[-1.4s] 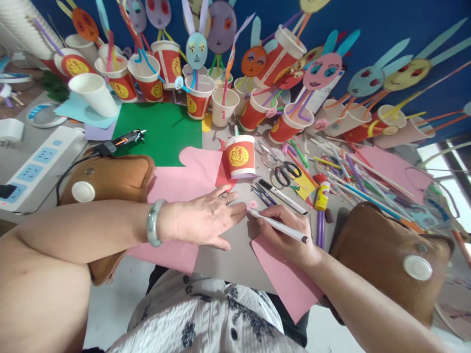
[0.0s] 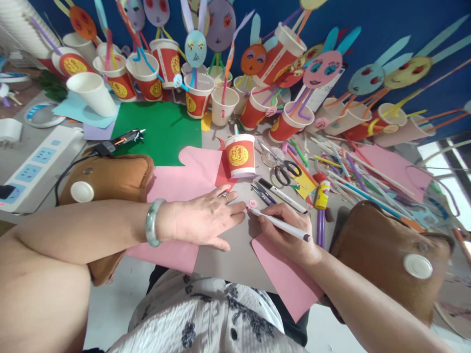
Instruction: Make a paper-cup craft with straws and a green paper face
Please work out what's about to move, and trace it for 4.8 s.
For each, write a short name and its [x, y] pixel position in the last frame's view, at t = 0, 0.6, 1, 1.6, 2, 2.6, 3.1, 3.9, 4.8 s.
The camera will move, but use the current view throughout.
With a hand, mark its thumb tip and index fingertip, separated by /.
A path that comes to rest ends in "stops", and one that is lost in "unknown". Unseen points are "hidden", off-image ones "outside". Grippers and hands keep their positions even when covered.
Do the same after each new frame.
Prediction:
right hand: [262, 215]/[264, 219] [262, 215]/[265, 218] [264, 215]/[266, 219] [263, 216]/[264, 220] [263, 217]/[265, 219] [264, 214]/[267, 218] [265, 215]/[267, 219] [263, 214]/[266, 218] [261, 225]/[255, 210]

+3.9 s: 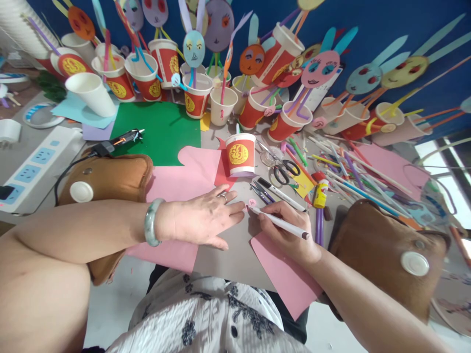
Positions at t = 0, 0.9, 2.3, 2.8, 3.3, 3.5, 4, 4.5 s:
white marker pen: [280, 223] [278, 220] [317, 224] [315, 236] [320, 225] [320, 222] [301, 214] [299, 216]
left hand: [227, 247]/[245, 217] [228, 246]/[244, 218] [251, 219]/[249, 212] [260, 221]/[255, 204] [260, 209]/[254, 194] [260, 208]/[255, 192] [258, 216]/[256, 206] [263, 223]/[253, 216]
right hand: [262, 213]/[265, 217] [260, 224]/[254, 209] [284, 228]/[293, 222] [283, 224]/[282, 201] [316, 211]/[314, 213] [314, 204]/[315, 211] [296, 196]/[293, 205] [284, 201]/[286, 209]

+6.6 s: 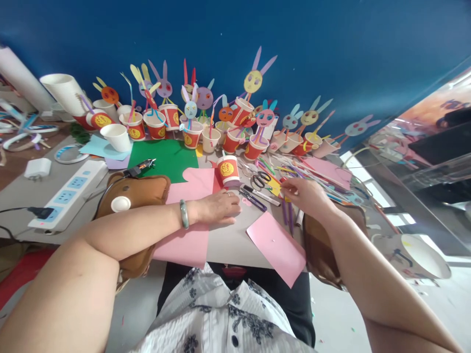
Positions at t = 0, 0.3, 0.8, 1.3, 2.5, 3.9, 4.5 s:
left hand: [234, 220]/[234, 214] [237, 215]/[236, 212] [234, 211]/[235, 208] [234, 210]/[232, 209] [235, 214]/[235, 209] [235, 210]/[232, 208] [234, 217]/[235, 211]
right hand: [283, 190]/[280, 190] [253, 203]/[251, 206] [246, 199]/[244, 199] [246, 199]/[247, 200] [249, 194]/[249, 192] [240, 196]/[247, 203] [244, 197]/[247, 203]

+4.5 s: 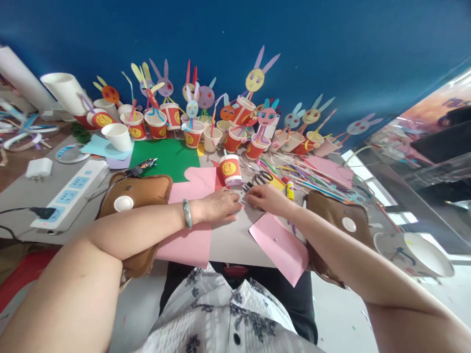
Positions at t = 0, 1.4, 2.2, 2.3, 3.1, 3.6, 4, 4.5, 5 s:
yellow glue tube: [290, 191] [290, 191] [290, 191] [290, 191] [291, 189] [292, 188] [300, 182] [259, 190] [263, 190]
left hand: [236, 216]/[237, 210] [238, 220]/[237, 211] [236, 224]/[238, 215] [236, 224]/[236, 215] [240, 229]/[243, 211] stops
right hand: [246, 197]/[249, 203] [265, 199]/[268, 202] [244, 206]/[249, 208] [245, 205]/[249, 207] [266, 195]/[267, 195] [288, 191]/[294, 184] [303, 183]/[299, 180] [258, 190]/[258, 190] [265, 195]/[259, 195]

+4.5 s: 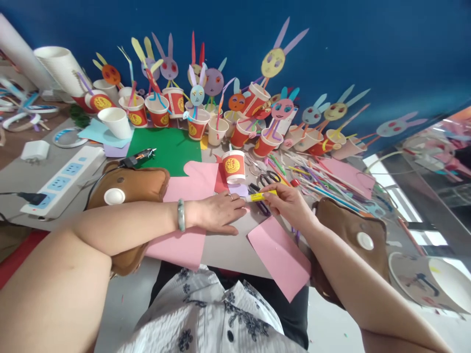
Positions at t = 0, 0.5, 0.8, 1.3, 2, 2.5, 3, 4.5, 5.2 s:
small pink paper sheet: [280, 257] [280, 257] [280, 257] [285, 251] [284, 247] [279, 243] stops
right hand: [262, 192]/[261, 192] [269, 198]/[263, 198] [265, 206]/[259, 203] [258, 209]/[256, 206] [256, 211]/[257, 208] [254, 210]/[257, 208] [253, 211]/[257, 209] [255, 207]/[258, 206] [252, 210]/[257, 208]

